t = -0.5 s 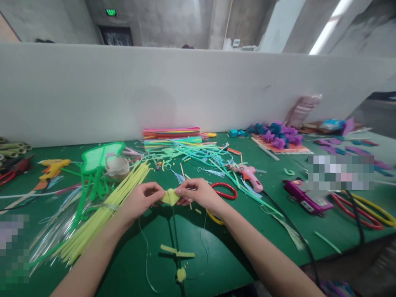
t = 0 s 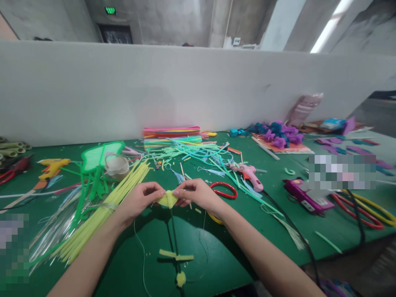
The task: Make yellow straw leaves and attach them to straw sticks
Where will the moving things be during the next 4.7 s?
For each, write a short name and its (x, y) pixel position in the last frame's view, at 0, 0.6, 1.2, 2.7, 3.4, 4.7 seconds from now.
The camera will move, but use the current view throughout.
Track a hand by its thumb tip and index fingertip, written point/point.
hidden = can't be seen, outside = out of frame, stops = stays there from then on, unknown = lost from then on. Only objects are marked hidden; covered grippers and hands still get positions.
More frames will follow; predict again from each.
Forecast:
long yellow straw: hidden hidden hidden (195, 171) (204, 169) (221, 168)
left hand: (167, 191)/(166, 197) (155, 182)/(154, 186) (136, 183)/(131, 187) (163, 190)/(163, 189) (161, 187)/(159, 188) (152, 182)/(153, 185)
right hand: (173, 192)/(174, 195) (178, 185)/(178, 188) (184, 186)/(179, 185) (205, 163)/(202, 167) (209, 163)/(201, 168) (196, 169)/(192, 172)

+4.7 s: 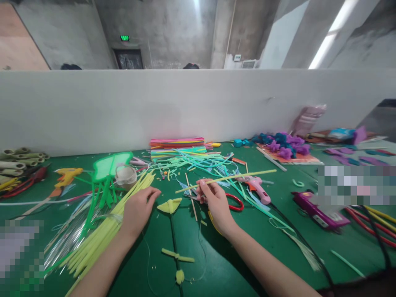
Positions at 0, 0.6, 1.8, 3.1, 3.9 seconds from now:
green stick with yellow woven leaf and threads: (170, 207) (170, 207) (147, 198) (177, 201) (177, 199)
long yellow straw: (225, 179) (223, 179) (206, 183) (215, 181) (204, 192)
left hand: (159, 192)/(159, 195) (160, 192)/(160, 193) (141, 179)/(158, 188) (171, 198)/(175, 193) (172, 215)/(167, 217)
right hand: (201, 180)/(197, 183) (201, 181)/(196, 184) (202, 181)/(195, 187) (183, 196)/(184, 202) (181, 205)/(184, 200)

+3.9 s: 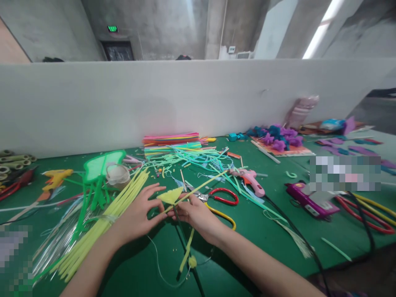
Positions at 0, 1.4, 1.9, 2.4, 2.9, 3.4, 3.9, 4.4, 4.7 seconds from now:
long yellow straw: (198, 188) (193, 191) (202, 212) (196, 190) (195, 190) (188, 184) (186, 179) (180, 174) (180, 173)
left hand: (166, 213)/(161, 215) (157, 193)/(157, 195) (156, 192)/(157, 194) (155, 193)/(157, 195) (156, 193)/(157, 195) (164, 193)/(164, 190) (165, 201)/(168, 199) (164, 201)/(164, 205) (167, 203)/(167, 207)
right hand: (175, 203)/(178, 198) (177, 202)/(175, 206) (180, 206)/(177, 204) (181, 199)/(178, 201) (180, 200)/(177, 201) (179, 200)/(176, 200) stops

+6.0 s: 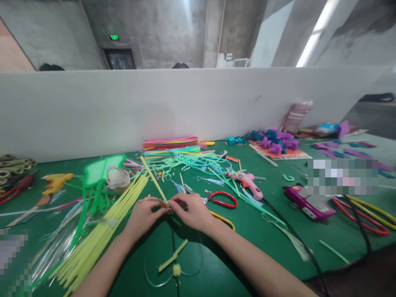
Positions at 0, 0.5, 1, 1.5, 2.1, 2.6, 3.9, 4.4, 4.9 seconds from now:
green stick with yellow woven leaf and threads: (170, 209) (170, 209) (170, 210) (170, 207) (171, 205) (169, 200) (173, 201) (172, 202) (173, 205)
long yellow straw: (155, 180) (163, 185) (141, 207) (153, 200) (125, 216) (119, 209) (117, 216) (119, 212) (119, 203)
left hand: (169, 208)/(168, 211) (170, 209)/(171, 205) (171, 210)/(167, 208) (171, 213)/(170, 208) (170, 213)/(169, 209) (168, 208)/(165, 207) (172, 208)/(169, 200) (173, 209)/(170, 196) (174, 211)/(172, 199)
right hand: (171, 203)/(168, 206) (171, 206)/(170, 207) (171, 205)/(172, 206) (171, 203)/(174, 205) (177, 201)/(179, 202) (181, 195)/(183, 198) (179, 208)/(177, 203) (179, 210)/(174, 199) (181, 206)/(179, 191)

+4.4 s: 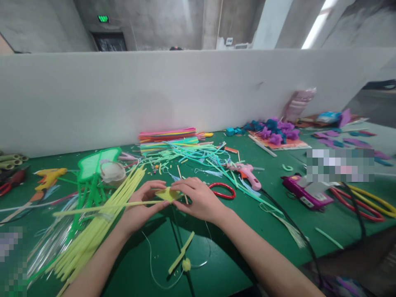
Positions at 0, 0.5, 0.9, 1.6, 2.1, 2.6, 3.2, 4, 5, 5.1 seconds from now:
long yellow straw: (111, 207) (112, 198) (113, 198) (113, 199) (98, 245) (117, 233) (110, 240) (109, 239) (104, 240) (104, 240)
left hand: (169, 202)/(166, 189) (170, 204)/(168, 192) (170, 205)/(168, 193) (172, 205)/(168, 193) (139, 188)/(154, 182) (181, 197)/(177, 204) (182, 194)/(177, 198) (187, 195)/(181, 199) (182, 194)/(180, 198) (183, 194)/(180, 198)
right hand: (175, 203)/(170, 192) (178, 199)/(175, 184) (176, 197)/(181, 195) (178, 189)/(181, 196) (175, 190)/(176, 194) (178, 190)/(180, 191) (180, 190)/(180, 190) (183, 181)/(183, 193) (179, 186)/(181, 195) (179, 187)/(181, 195)

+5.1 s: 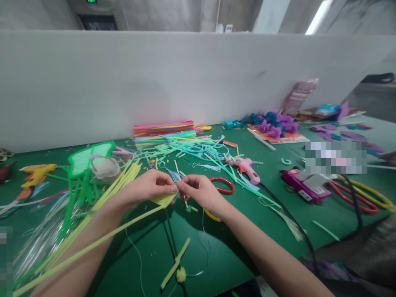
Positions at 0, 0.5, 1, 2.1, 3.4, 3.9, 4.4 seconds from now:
green stick with yellow woven leaf and threads: (163, 199) (167, 194) (169, 193) (168, 193) (170, 194) (181, 174) (177, 179)
long yellow straw: (93, 243) (93, 243) (105, 248) (99, 246) (102, 247) (120, 188) (143, 180)
left hand: (180, 191)/(177, 194) (174, 202)/(169, 201) (174, 200)/(171, 201) (174, 202)/(174, 198) (172, 206)/(180, 187) (131, 209)/(142, 184) (136, 183)/(140, 173)
right hand: (175, 183)/(178, 191) (176, 182)/(179, 192) (175, 193)/(178, 195) (174, 194)/(179, 197) (177, 192)/(176, 190) (186, 174)/(187, 177) (181, 180)/(183, 183)

